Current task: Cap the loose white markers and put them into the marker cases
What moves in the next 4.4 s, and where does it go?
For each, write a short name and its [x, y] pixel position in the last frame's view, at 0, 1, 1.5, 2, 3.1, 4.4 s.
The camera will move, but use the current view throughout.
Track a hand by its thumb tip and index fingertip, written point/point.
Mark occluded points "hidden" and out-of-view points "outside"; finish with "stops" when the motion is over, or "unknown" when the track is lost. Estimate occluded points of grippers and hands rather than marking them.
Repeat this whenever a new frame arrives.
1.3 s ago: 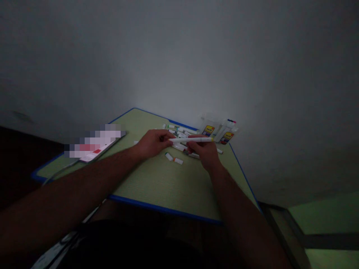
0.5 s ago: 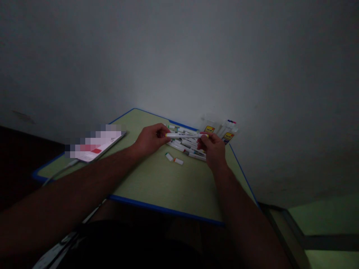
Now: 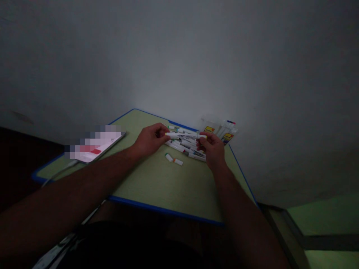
white marker with yellow ends: [186, 135] [201, 131] [241, 117] [250, 120] [230, 130] hidden
left hand: [168, 138]/[168, 133] [168, 144]/[169, 143] [169, 144]/[170, 144] [170, 144]/[170, 144] [171, 144]/[170, 144] [168, 142]/[167, 142]
right hand: [199, 137]/[200, 134] [218, 132]/[220, 130] [261, 116]/[267, 113] [265, 113]/[267, 109] [236, 126]/[237, 124] [223, 124]/[222, 125]

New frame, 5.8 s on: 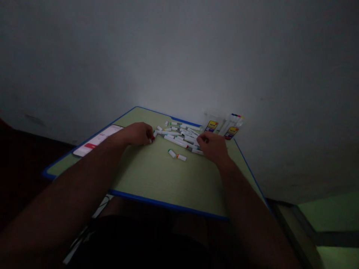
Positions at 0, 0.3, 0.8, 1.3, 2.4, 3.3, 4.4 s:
left hand: [149, 143]/[152, 141] [160, 145]/[161, 143] [154, 131]/[158, 131] [155, 140]/[158, 139] [161, 133]/[165, 133] [168, 137]/[173, 136] [167, 140]/[170, 138]
right hand: [198, 138]/[197, 140] [185, 153]/[184, 151] [184, 160]/[182, 158] [196, 143]/[193, 143] [196, 147]/[195, 147] [198, 144]/[199, 145] [198, 142]/[200, 143]

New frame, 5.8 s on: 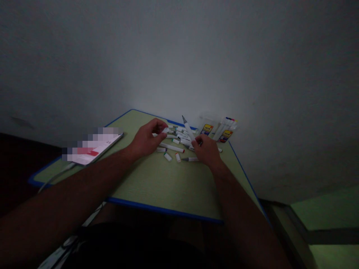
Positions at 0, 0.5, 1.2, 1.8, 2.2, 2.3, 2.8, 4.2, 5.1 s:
white cap with light blue end: [165, 131] [156, 125] [158, 126] [160, 128] [161, 130] [161, 130] [160, 126] [159, 127] [159, 131]
left hand: [166, 135]/[167, 128] [157, 124]/[159, 115] [157, 125]/[158, 121] [159, 127]/[160, 122] [162, 129]/[158, 123] [163, 129]/[158, 124] [163, 130]/[159, 126] [163, 131]/[162, 127] [163, 135]/[162, 129]
right hand: [194, 141]/[195, 142] [192, 141]/[193, 143] [193, 138]/[191, 136] [195, 138]/[191, 135] [194, 139]/[190, 135] [194, 139]/[190, 135] [192, 139]/[190, 137] [199, 134]/[200, 133] [200, 135]/[203, 132]

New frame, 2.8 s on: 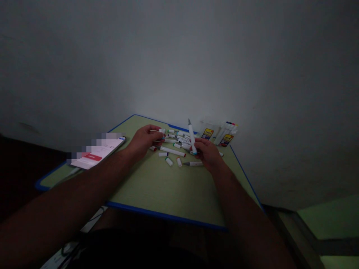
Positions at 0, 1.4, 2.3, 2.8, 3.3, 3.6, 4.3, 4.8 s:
white cap with light blue end: [162, 131] [161, 132] [161, 136] [162, 136] [164, 137] stops
left hand: [165, 135]/[161, 131] [164, 136]/[164, 132] [164, 140]/[163, 134] [166, 141]/[164, 135] stops
right hand: [193, 144]/[192, 142] [200, 139]/[201, 137] [201, 139]/[204, 136] [201, 140]/[204, 136] [201, 140]/[203, 137] [199, 140]/[203, 137] [198, 139]/[201, 137] [196, 141]/[201, 137]

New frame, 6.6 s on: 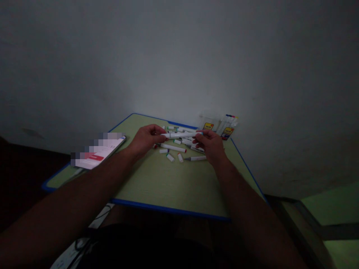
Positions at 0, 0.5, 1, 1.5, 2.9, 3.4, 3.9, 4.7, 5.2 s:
white marker with light blue end: [185, 135] [184, 136] [184, 135] [183, 136] [168, 140] [161, 147] [170, 145] [171, 133] [172, 132]
white cap with light blue end: [166, 135] [166, 136] [167, 135] [168, 135] [160, 121] [177, 134] [186, 141] [189, 137] [190, 136]
left hand: [168, 138]/[165, 134] [167, 132]/[164, 134] [166, 131]/[166, 134] [167, 133]/[166, 133] [168, 130]/[168, 131] [171, 140]/[171, 140] [169, 146]/[170, 141] [164, 132]/[163, 127] [163, 131]/[163, 127]
right hand: [195, 134]/[197, 133] [197, 129]/[196, 141] [195, 136]/[197, 134] [194, 136]/[196, 135] [185, 142]/[186, 145] [188, 139]/[187, 137] [189, 139]/[187, 138] [191, 137]/[191, 137] [192, 137]/[192, 136]

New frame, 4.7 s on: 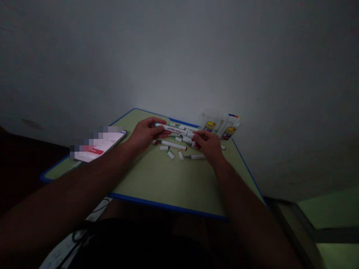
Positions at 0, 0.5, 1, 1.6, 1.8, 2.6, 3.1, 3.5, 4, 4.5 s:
left hand: [165, 128]/[164, 123] [165, 127]/[165, 123] [165, 128]/[165, 124] [165, 128]/[166, 124] [165, 128]/[166, 124] [165, 128]/[166, 125] [167, 134]/[170, 130] stops

